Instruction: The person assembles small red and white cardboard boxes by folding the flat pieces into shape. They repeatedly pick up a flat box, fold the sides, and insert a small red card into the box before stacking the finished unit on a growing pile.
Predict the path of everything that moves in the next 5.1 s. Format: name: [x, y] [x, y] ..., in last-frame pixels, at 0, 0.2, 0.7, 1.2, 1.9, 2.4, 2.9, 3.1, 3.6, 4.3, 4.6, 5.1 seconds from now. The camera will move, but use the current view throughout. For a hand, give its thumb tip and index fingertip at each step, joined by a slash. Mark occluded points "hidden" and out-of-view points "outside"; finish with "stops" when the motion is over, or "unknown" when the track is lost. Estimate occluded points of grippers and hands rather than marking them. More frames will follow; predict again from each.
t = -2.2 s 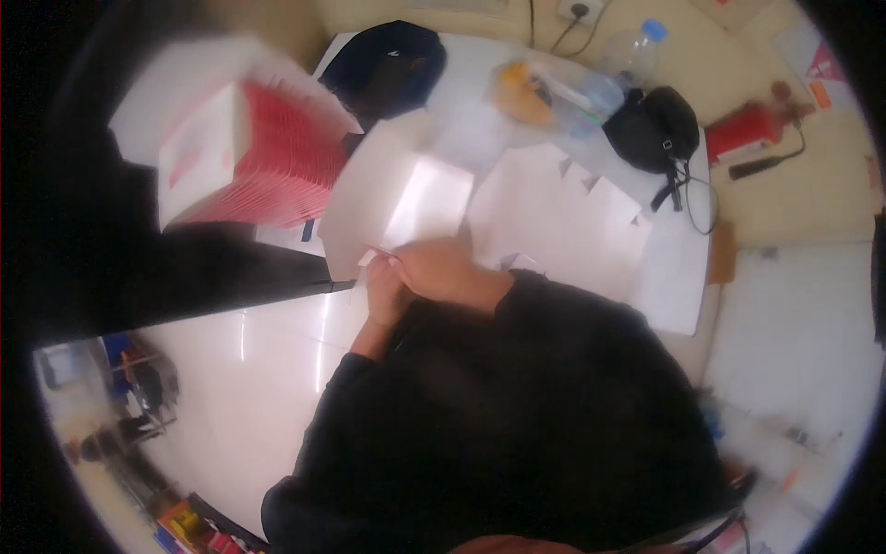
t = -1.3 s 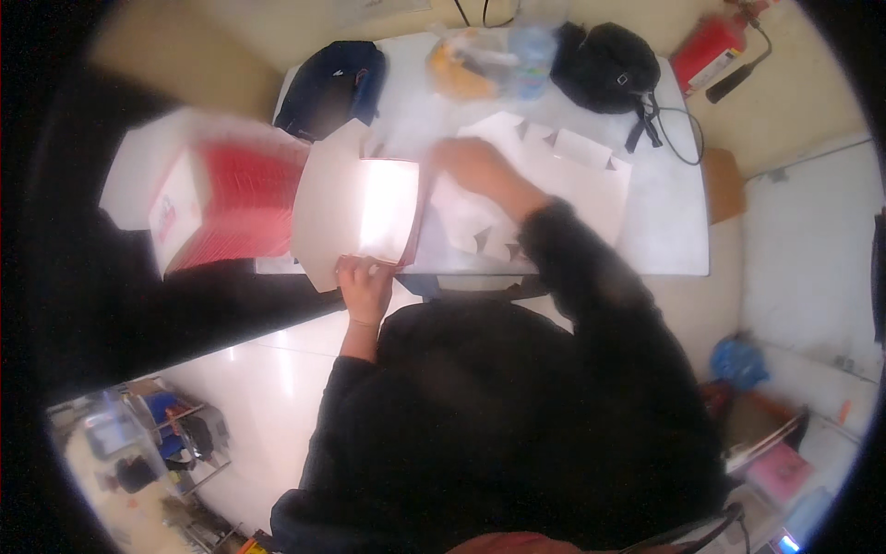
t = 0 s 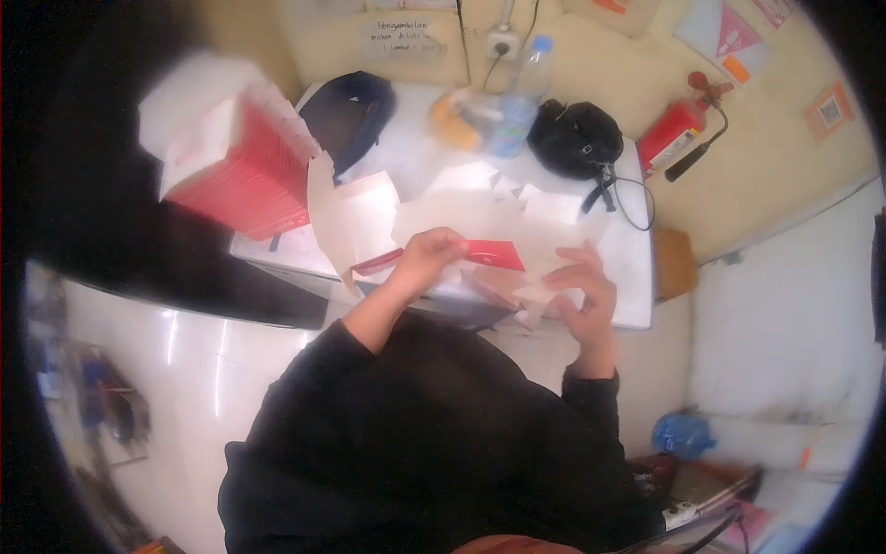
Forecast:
red and white cardboard box: [478, 238] [512, 251] [537, 234] [497, 217] [560, 233] [517, 244] [492, 271] [482, 286] [491, 286] [485, 232] [455, 219] [446, 189]
left hand: [464, 248]/[466, 252] [486, 258]/[484, 260] [489, 273]/[489, 275] [489, 225]/[503, 219] [500, 274]/[503, 261] [507, 300]/[505, 275] [439, 214]/[443, 188] [414, 232]/[411, 226] [423, 296]/[418, 267] [452, 305]/[407, 222] [457, 278]/[396, 212] [384, 281]/[386, 261]
right hand: [548, 294]/[553, 282] [542, 265]/[548, 265] [653, 246]/[668, 242] [502, 321]/[501, 291] [566, 266]/[576, 238] [524, 285]/[527, 272] [530, 304]/[545, 267] [528, 316]/[533, 279] [535, 295]/[541, 268] [515, 285]/[549, 224] [484, 260]/[503, 197] [425, 216]/[432, 217]

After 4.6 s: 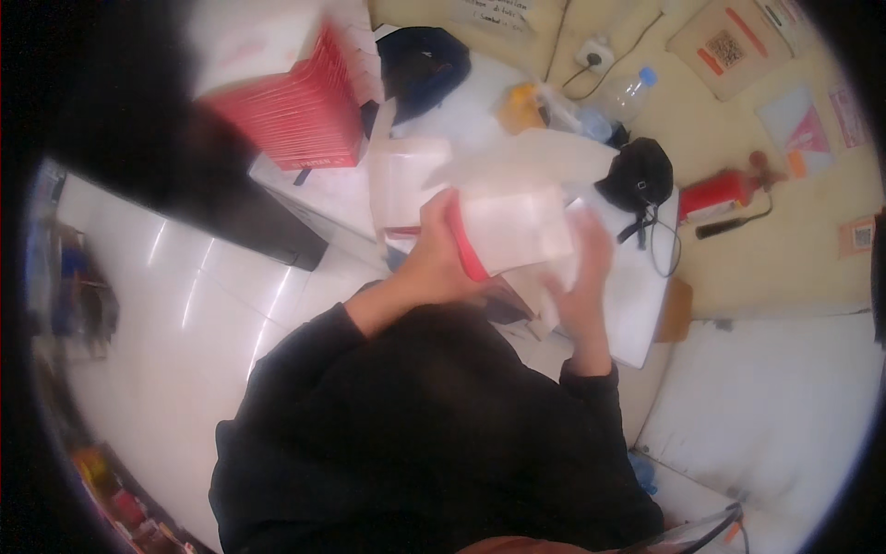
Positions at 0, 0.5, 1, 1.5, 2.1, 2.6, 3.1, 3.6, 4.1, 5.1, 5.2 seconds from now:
red and white cardboard box: [512, 215] [509, 180] [395, 156] [400, 168] [396, 175] [386, 142] stops
red and white cardboard box: [528, 199] [528, 199] [528, 199] [528, 199] [528, 199] [528, 199] [528, 199] [534, 239] [532, 239] [562, 266] [568, 267]
left hand: [499, 276]/[460, 190] [410, 251]/[419, 231] [405, 256]/[417, 242] [400, 250]/[406, 240] [398, 253]/[402, 243] [382, 217]/[387, 209] [435, 247]/[435, 238] [484, 304]/[501, 291] [520, 286]/[541, 264] [530, 285]/[532, 284] [525, 290]/[527, 288]
right hand: [536, 269]/[577, 215] [491, 205]/[493, 207] [386, 217]/[390, 215] [404, 222]/[410, 224] [393, 233]/[399, 238] [521, 517]/[460, 530] [458, 512]/[450, 492] [526, 298]/[530, 286] [555, 283]/[555, 277] [666, 291]/[668, 280] [669, 293]/[650, 267]

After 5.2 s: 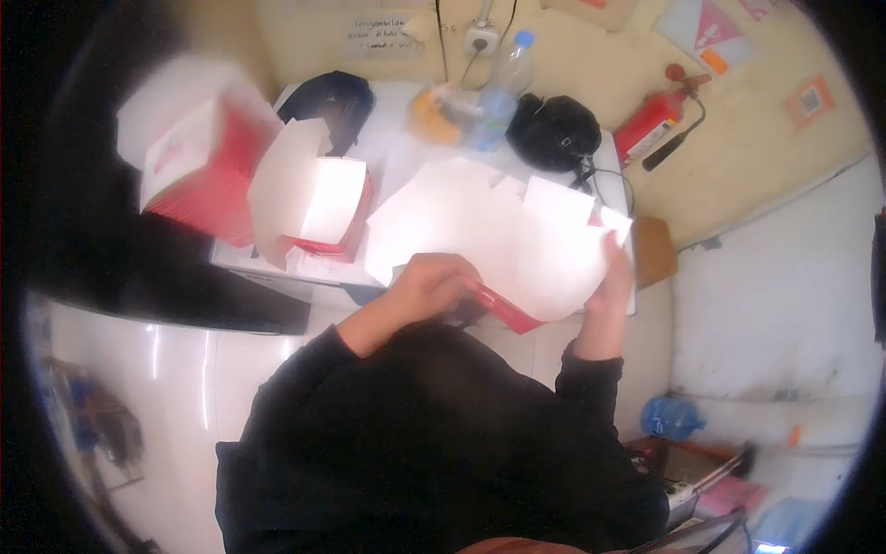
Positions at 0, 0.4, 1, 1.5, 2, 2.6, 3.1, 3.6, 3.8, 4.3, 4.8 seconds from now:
red and white cardboard box: [498, 242] [482, 223] [516, 213] [494, 241] [477, 248] [461, 296] [469, 253] [405, 209] [377, 199] [348, 156] [317, 183]
left hand: [468, 278]/[472, 275] [468, 217]/[484, 213] [482, 262]/[485, 249] [484, 306]/[478, 286] [454, 249]/[456, 230] [413, 283]/[401, 288] [427, 347]/[408, 236] [394, 299]/[324, 215] [404, 279]/[324, 213] [348, 268]/[345, 249] [340, 261]/[341, 252]
right hand: [615, 230]/[590, 214] [502, 317]/[497, 280] [546, 264]/[554, 232] [505, 287]/[504, 281] [506, 285]/[516, 257] [510, 320]/[511, 287] [531, 278]/[531, 245] [470, 263]/[490, 185] [424, 250]/[455, 170] [344, 195]/[351, 198] [323, 231]/[333, 230]

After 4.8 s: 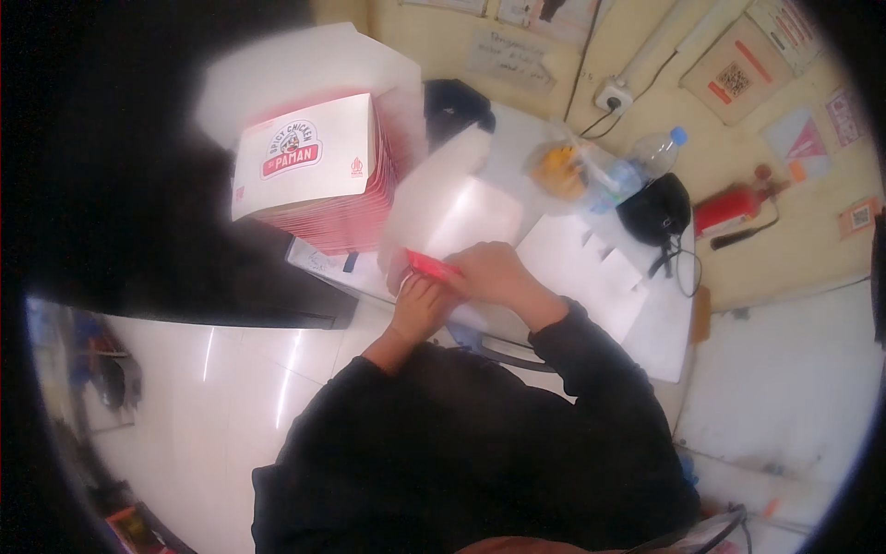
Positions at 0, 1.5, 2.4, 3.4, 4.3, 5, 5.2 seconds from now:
red and white cardboard box: [454, 222] [508, 244] [554, 285] stops
red and white cardboard box: [581, 270] [572, 285] [573, 315] [623, 326] [630, 299] [619, 334] [616, 312]
left hand: [452, 302]/[458, 294] [453, 293]/[448, 281] [578, 351]/[579, 339] [602, 364]/[606, 363] [626, 348]/[630, 332] [600, 387]/[596, 371] [610, 372]/[602, 359]
right hand: [451, 275]/[456, 272] [585, 331]/[581, 328] [609, 357]/[601, 352] [707, 339]/[694, 317] [637, 362]/[654, 336] [617, 371]/[618, 370] [621, 361]/[642, 341]

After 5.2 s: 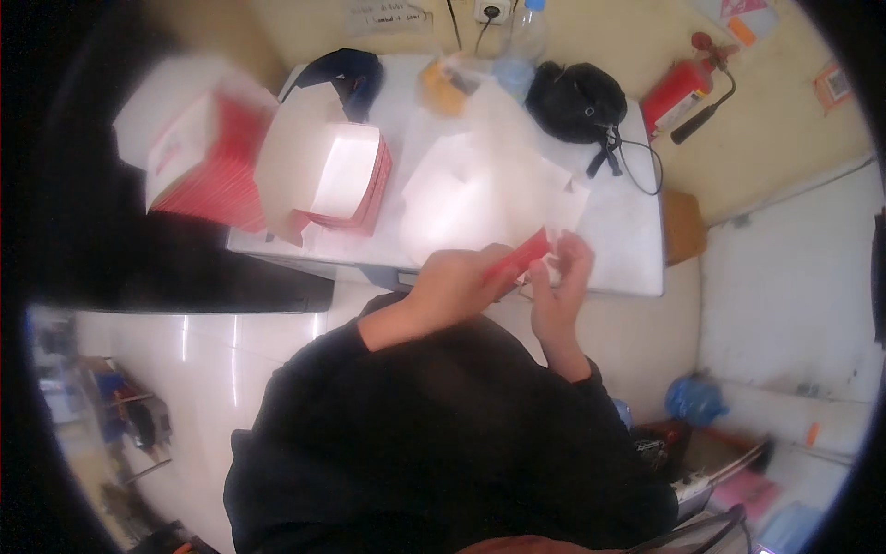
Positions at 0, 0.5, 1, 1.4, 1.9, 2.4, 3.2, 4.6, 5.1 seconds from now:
red and white cardboard box: [328, 169] [328, 169] [328, 169] [328, 169] [328, 169] [328, 169] [296, 221] hidden hidden
red and white cardboard box: [515, 208] [501, 222] [477, 254] [476, 275] [487, 221] [469, 206] [288, 161] [322, 160] [320, 164]
red and white cardboard box: [443, 201] [443, 201] [443, 201] [443, 201] [443, 201] [443, 201] [443, 201] [487, 193] [485, 202]
left hand: [514, 279]/[507, 265] [424, 180]/[409, 146] [416, 229]/[410, 235] [426, 259]/[413, 261] [457, 313]/[427, 202] [483, 272]/[431, 191] [355, 238]/[355, 225] [357, 228]/[351, 221] [421, 251]/[416, 233]
right hand: [532, 263]/[556, 236] [543, 289]/[553, 249] [529, 286]/[529, 265] [522, 289]/[529, 279] [535, 281]/[563, 218] [505, 243]/[521, 189] [310, 204]/[316, 196] [497, 271]/[499, 249] [528, 234]/[527, 239]

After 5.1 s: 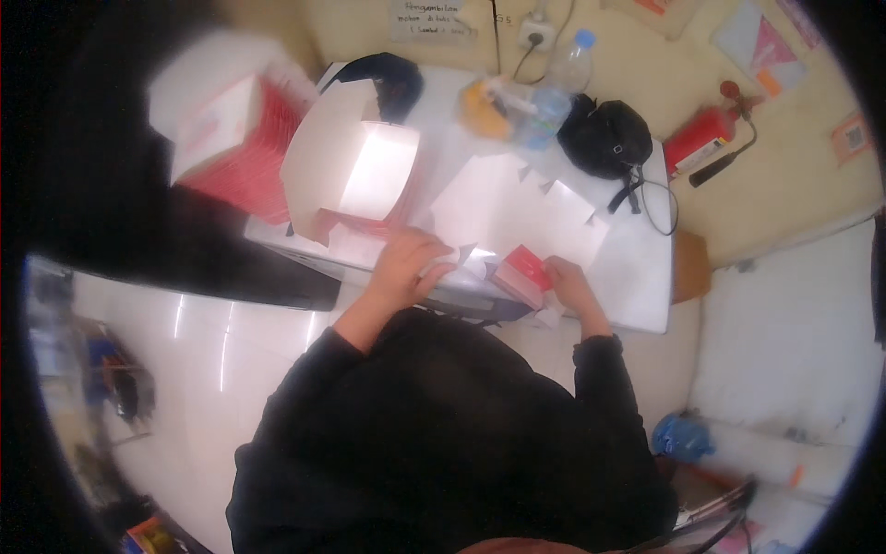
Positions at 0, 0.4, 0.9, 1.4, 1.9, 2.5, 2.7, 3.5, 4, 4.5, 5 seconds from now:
red and white cardboard box: [515, 229] [481, 266] [494, 285] [561, 255] [534, 210] [560, 268] [567, 249] [530, 260] [498, 295] [518, 245] [461, 180]
left hand: [447, 269]/[446, 250] [525, 298]/[520, 287] [519, 276]/[520, 278] [537, 298]/[546, 280] [547, 257]/[556, 252] [518, 283]/[519, 272] [522, 305]/[518, 288] [492, 240]/[498, 214] [459, 282]/[443, 290] [462, 348]/[461, 234] [458, 296]/[390, 191]
right hand: [547, 263]/[545, 267] [560, 301]/[560, 303] [557, 287]/[552, 286] [664, 281]/[653, 246] [562, 285]/[575, 255] [594, 263]/[611, 235] [570, 280]/[567, 276] [557, 311]/[570, 276] [543, 334]/[546, 294] [581, 273]/[564, 249] [533, 231]/[564, 165]

